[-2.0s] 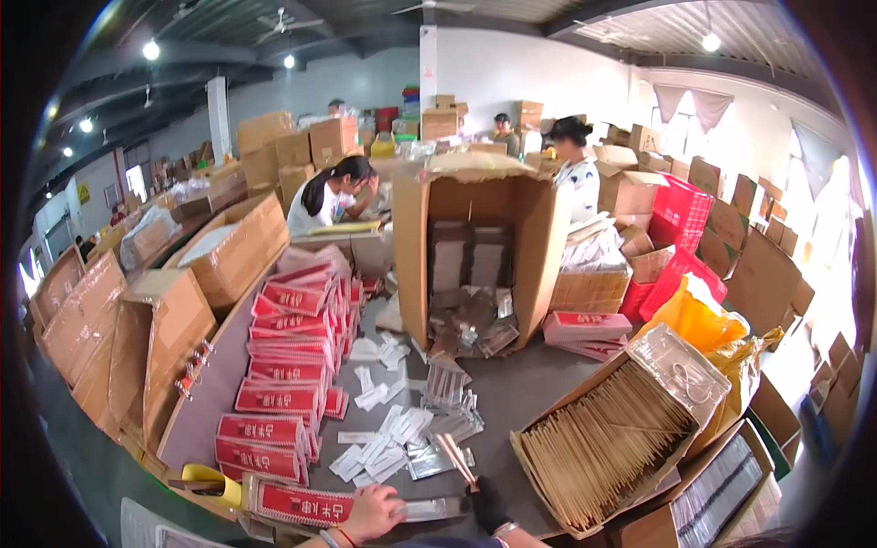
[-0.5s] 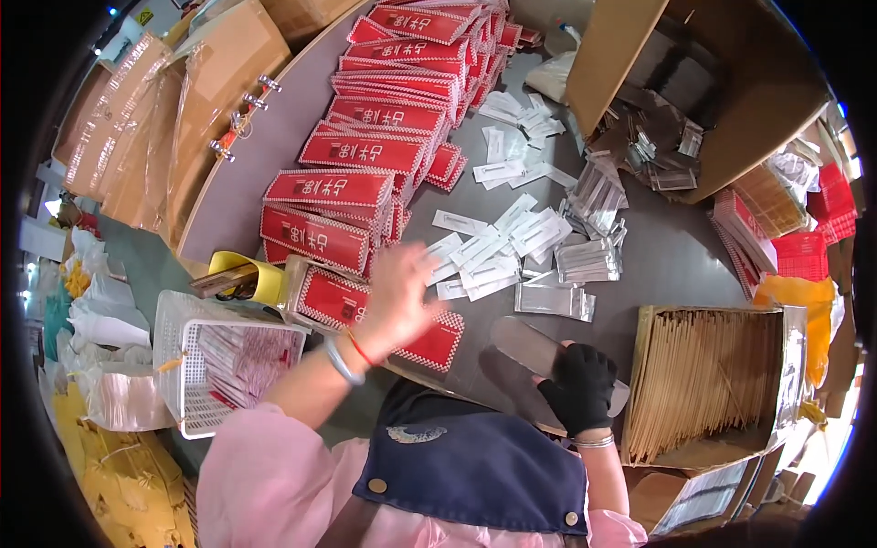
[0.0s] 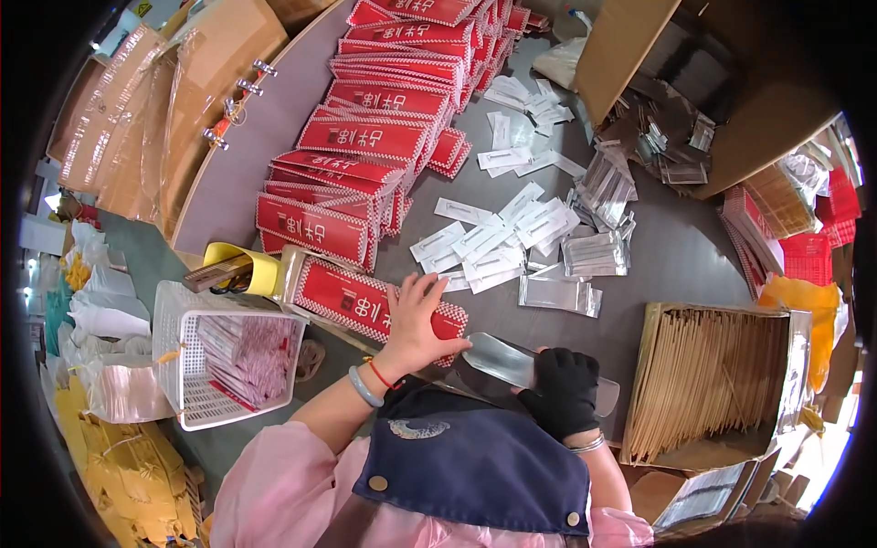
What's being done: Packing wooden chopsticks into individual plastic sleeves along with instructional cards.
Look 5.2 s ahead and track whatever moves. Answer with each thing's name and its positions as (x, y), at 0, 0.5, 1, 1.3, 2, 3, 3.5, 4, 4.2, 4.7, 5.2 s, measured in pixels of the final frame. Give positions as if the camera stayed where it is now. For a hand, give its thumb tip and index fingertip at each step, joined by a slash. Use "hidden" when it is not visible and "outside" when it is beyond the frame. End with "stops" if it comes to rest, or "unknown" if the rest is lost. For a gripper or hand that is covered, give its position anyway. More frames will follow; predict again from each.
curved metal guide scoop: (539, 373) (503, 359) (520, 362) (520, 362) (520, 362) (551, 368) (499, 350) stops
red printed sleeve: (375, 307) (375, 309) (375, 309) (375, 309) (392, 316) (320, 195) stops
pair of wooden chopsticks: hidden hidden hidden (714, 376) (515, 351) hidden hidden hidden hidden hidden hidden
pair of wooden chopsticks: hidden hidden hidden hidden hidden hidden hidden hidden hidden (730, 370) (531, 352)
clear plastic packet: hidden hidden (568, 293) (557, 296) (508, 360) hidden hidden hidden hidden hidden hidden
bunch of clear plastic packets: (593, 253) (593, 253) (593, 253) (593, 253) (593, 253) (593, 253) (593, 253) (593, 253) (604, 252) (573, 289) (570, 288)
left hand: (465, 345)/(444, 282) (493, 278)/(490, 253) (535, 296)/(533, 285) (537, 316)/(539, 298) (474, 368)/(492, 326) (463, 343)/(441, 285) (470, 316)/(460, 270) (498, 249)/(493, 248) (574, 262)/(573, 254) (551, 291)/(561, 268) (469, 363)/(481, 323)
right hand: (518, 393)/(540, 357) (539, 359)/(565, 323) (686, 400)/(690, 401) (698, 403)/(697, 405) (553, 365)/(554, 358) (531, 385)/(555, 349) (490, 363)/(512, 322) (684, 398)/(698, 396) (683, 405)/(693, 403) (699, 411)/(701, 409) (578, 389)/(571, 375)

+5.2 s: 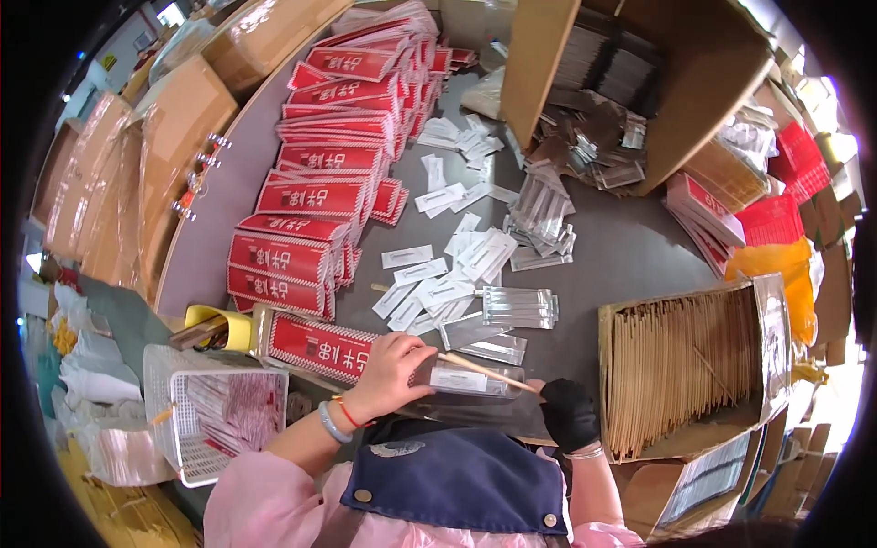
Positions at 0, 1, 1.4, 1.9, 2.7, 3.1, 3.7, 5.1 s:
curved metal guide scoop: (462, 379) (488, 377) (511, 380) (505, 389) (461, 380) (461, 380) (461, 380) (527, 374)
red printed sleeve: (338, 353) (366, 359) (271, 287) (271, 287) (271, 287) (271, 287) (271, 287) hidden
red printed sleeve: hidden hidden (340, 357) (345, 355) (340, 357) (340, 357) (343, 355) (282, 249)
left hand: (430, 393)/(435, 354) (443, 383)/(448, 379) (416, 367)/(398, 319) (426, 377)/(404, 328) (436, 300)/(435, 288) (502, 315)/(500, 297) (436, 390)/(443, 355) (345, 296)/(307, 233)
right hand: (544, 401)/(534, 388) (478, 401)/(490, 365) (495, 400)/(513, 368) (487, 411)/(500, 374) (568, 377)/(589, 357) (663, 395)/(671, 390) (548, 395)/(544, 382) (509, 391)/(530, 370)

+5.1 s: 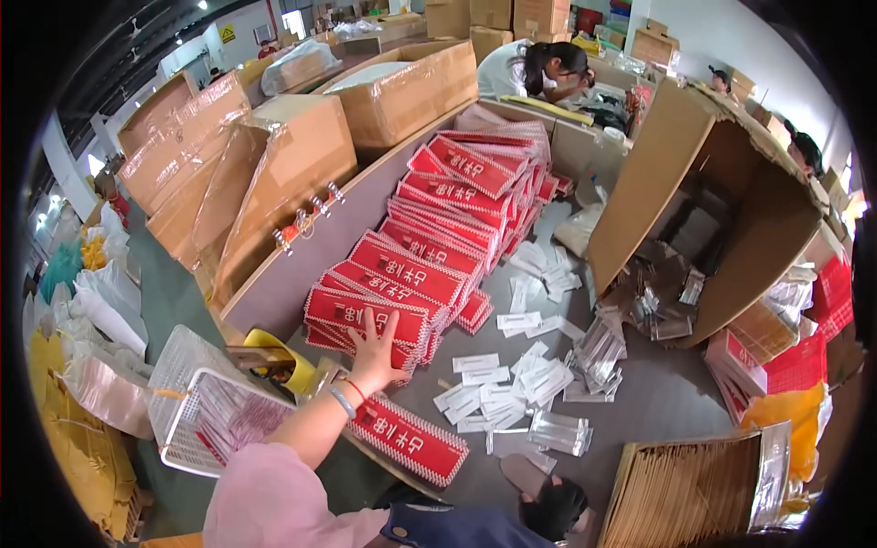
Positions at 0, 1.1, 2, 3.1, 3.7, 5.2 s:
curved metal guide scoop: (544, 489) (547, 487) (531, 492) (487, 480) (487, 480) (532, 487)
red printed sleeve: (364, 316) (432, 227) stops
red printed sleeve: (401, 436) (391, 422) (388, 425) (372, 327) stops
left hand: (406, 379)/(393, 312) (436, 480)/(468, 472) (456, 463)/(443, 416) (530, 402)/(525, 399) (508, 473)/(509, 460) (456, 466)/(447, 417)
right hand: (525, 500)/(550, 486) (528, 495)/(557, 475) (516, 505)/(535, 481) (661, 524)/(672, 521) (660, 532)/(666, 527) (516, 505)/(539, 480)

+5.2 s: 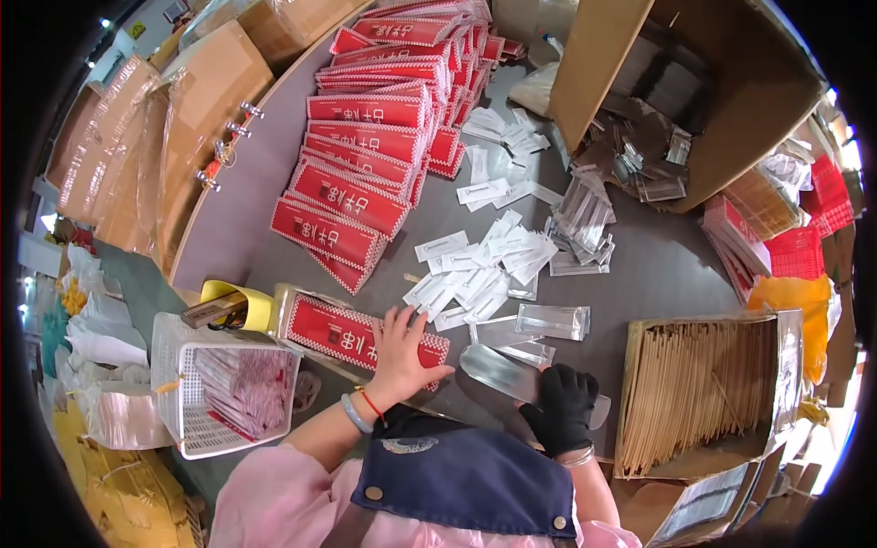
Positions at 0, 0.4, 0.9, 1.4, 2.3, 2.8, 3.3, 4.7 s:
curved metal guide scoop: (533, 385) (490, 381) (497, 381) (497, 381) (497, 381) (508, 382) (532, 387) (486, 379)
red printed sleeve: (364, 341) (369, 338) (366, 340) (366, 340) (377, 346) (388, 349) (323, 234) (323, 234)
left hand: (448, 369)/(426, 315) (450, 369)/(431, 313) (473, 276)/(466, 269) (531, 333)/(538, 311) (459, 395)/(472, 355) (470, 381)/(472, 379) (451, 371)/(427, 317) (531, 334)/(535, 315)
right hand: (521, 406)/(541, 373) (464, 401)/(483, 362) (674, 411)/(690, 406) (674, 425)/(681, 422) (523, 391)/(527, 386) (497, 402)/(517, 367) (513, 408)/(538, 374) (689, 421)/(692, 420)

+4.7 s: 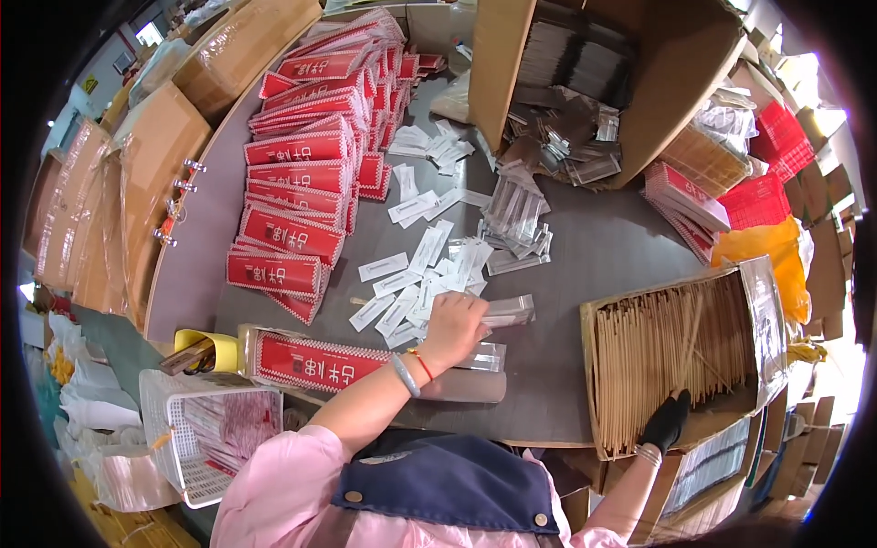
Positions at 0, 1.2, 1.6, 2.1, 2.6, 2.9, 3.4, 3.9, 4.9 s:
curved metal guide scoop: (447, 385) (480, 375) (482, 384) (427, 382) (453, 381) (453, 381) (453, 381) (453, 381) (451, 390)
red printed sleeve: (327, 367) (315, 334) (270, 295) (270, 295) (270, 295) (270, 295) (270, 295) (270, 295) hidden
red printed sleeve: hidden (313, 369) (329, 366) (327, 366) (327, 366) (327, 366) (331, 366) (357, 375) (270, 278)
bunch of clear plastic packets: (502, 312) (497, 310) (497, 310) (497, 310) (505, 310) (503, 314) (462, 387) hidden hidden
left hand: (484, 335)/(484, 316) (394, 367)/(400, 363) (411, 381)/(379, 333) (434, 340)/(420, 306) (476, 314)/(469, 307) (487, 326)/(482, 309) (412, 398)/(416, 359) (441, 396)/(453, 361) (411, 385)/(382, 337)
right hand: (671, 391)/(675, 389) (483, 403)/(497, 368) (487, 409)/(503, 374) (451, 396)/(463, 356) (658, 398)/(670, 391) (657, 395)/(664, 390) (536, 402)/(532, 387) (454, 396)/(464, 378) (441, 414)/(456, 377)

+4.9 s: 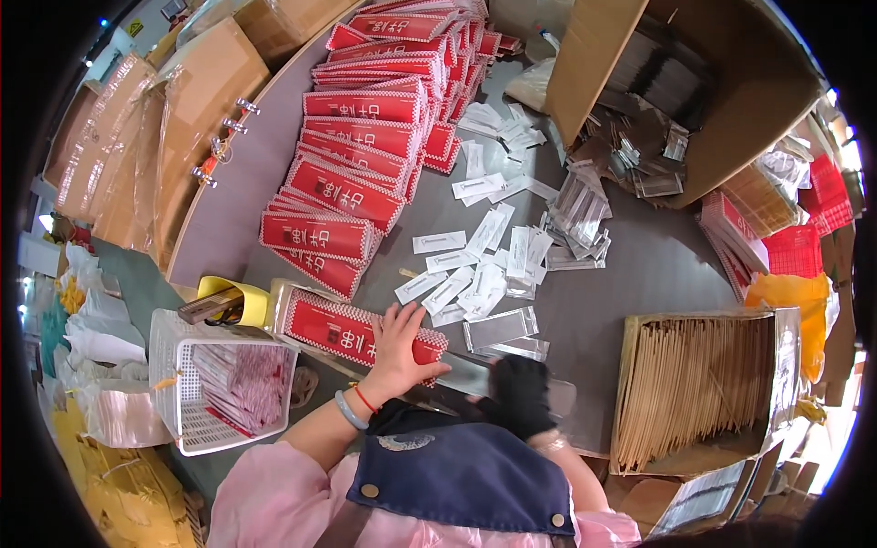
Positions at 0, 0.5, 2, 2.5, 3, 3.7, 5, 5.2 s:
curved metal guide scoop: (504, 384) (496, 381) (496, 381) (514, 380) (534, 386) (485, 379) stops
red printed sleeve: (363, 337) (360, 336) (378, 345) (391, 351) (308, 261) stops
pair of wooden chopsticks: hidden hidden hidden hidden hidden hidden (481, 372) (501, 368)
clear plastic packet: (500, 329) (500, 329) (481, 383) hidden hidden hidden hidden hidden
clear plastic packet: hidden (512, 348) (512, 348) (512, 348) (512, 348) (512, 348) (479, 380) (478, 372)
left hand: (444, 368)/(423, 314) (478, 291)/(468, 279) (453, 392)/(466, 353) (472, 380)/(487, 363) (432, 351)/(421, 304) (463, 312)/(454, 287) (447, 391)/(459, 352) (459, 389)/(474, 349)
right hand: (470, 402)/(492, 367) (629, 394)/(649, 380) (513, 390)/(514, 386) (486, 391)/(504, 364) (512, 403)/(536, 371) (513, 383)/(536, 355) (526, 394)/(525, 388) (537, 377)/(538, 377)

